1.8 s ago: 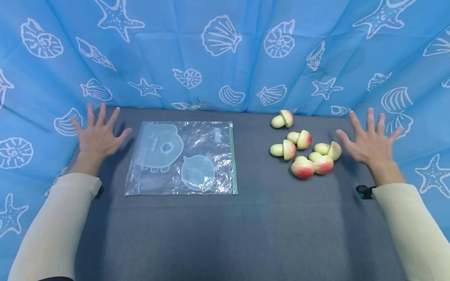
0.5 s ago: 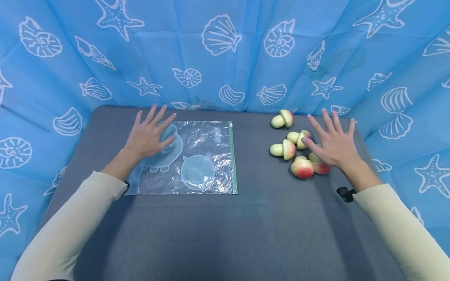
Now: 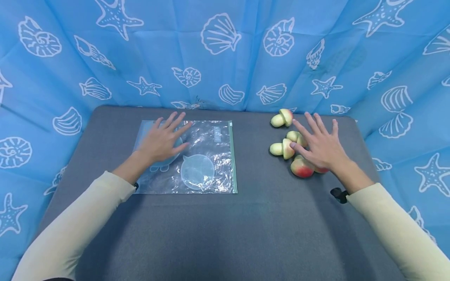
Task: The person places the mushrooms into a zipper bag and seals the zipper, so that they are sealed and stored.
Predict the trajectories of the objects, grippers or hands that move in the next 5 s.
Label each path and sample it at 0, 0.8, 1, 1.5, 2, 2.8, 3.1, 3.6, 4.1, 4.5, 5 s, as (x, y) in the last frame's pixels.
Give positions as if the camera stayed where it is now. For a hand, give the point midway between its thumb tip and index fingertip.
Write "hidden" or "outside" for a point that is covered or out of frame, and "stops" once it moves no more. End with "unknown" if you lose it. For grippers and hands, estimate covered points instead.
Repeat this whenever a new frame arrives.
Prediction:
left hand: (195, 134) (214, 144) (218, 146) (226, 151) (232, 157) (237, 158) (237, 158) (238, 159) (236, 158) (236, 155) (234, 154)
right hand: (297, 132) (279, 141) (275, 146) (266, 153) (259, 158) (250, 167) unknown

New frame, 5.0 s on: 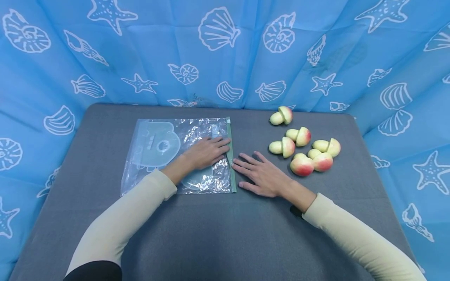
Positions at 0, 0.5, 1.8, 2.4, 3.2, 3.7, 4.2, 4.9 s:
left hand: (233, 153) (234, 152) (226, 149) (219, 150) (216, 156) (214, 153) (217, 157) (208, 155)

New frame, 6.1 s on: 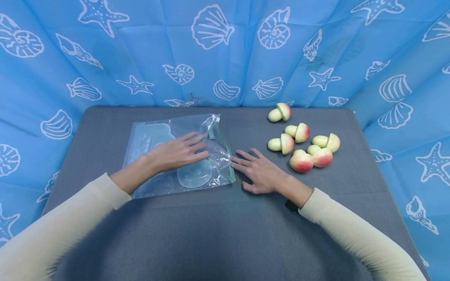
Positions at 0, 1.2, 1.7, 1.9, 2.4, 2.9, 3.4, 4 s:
clear zipper bag with green strip: (177, 155) (172, 164) (171, 164) (171, 165) (173, 164) (174, 164) stops
left hand: (202, 153) (210, 158) (211, 160) (212, 159) (212, 157) (212, 158) (211, 159) (212, 162)

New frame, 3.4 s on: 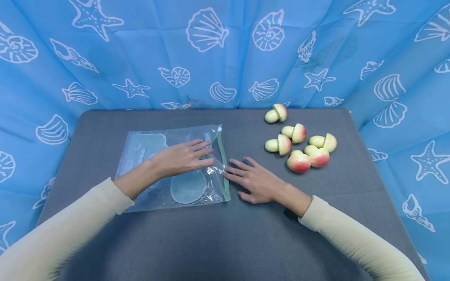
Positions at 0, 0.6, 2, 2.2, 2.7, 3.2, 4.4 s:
right hand: (234, 184) (234, 185) (272, 156) (283, 147) (309, 131) (331, 122) (335, 132)

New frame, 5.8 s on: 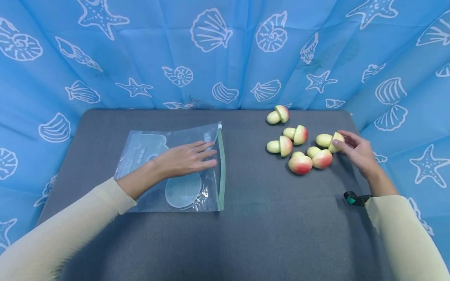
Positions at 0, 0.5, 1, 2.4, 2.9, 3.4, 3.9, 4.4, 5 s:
yellow toy mushroom with red-tipped cap: (330, 141) (331, 133) (321, 125) (260, 145) (244, 152) (235, 157) (233, 160) (229, 163) (225, 163)
right hand: (341, 136) (341, 129) (330, 120) (267, 141) (250, 149) (241, 154) (237, 156) (232, 161) (227, 162)

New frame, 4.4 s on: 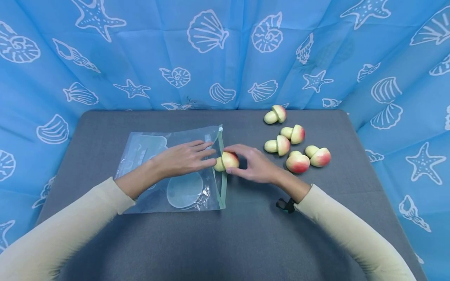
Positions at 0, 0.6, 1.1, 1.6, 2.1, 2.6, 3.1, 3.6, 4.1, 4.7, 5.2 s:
yellow toy mushroom with red-tipped cap: (226, 162) (223, 164) (222, 164) (218, 165) (211, 169) (207, 167) (205, 167) (202, 164) hidden hidden hidden
right hand: (229, 161) (224, 162) (225, 163) (225, 165) (221, 168) (217, 163) (216, 163) (214, 165) (215, 165) (239, 161) (268, 153)

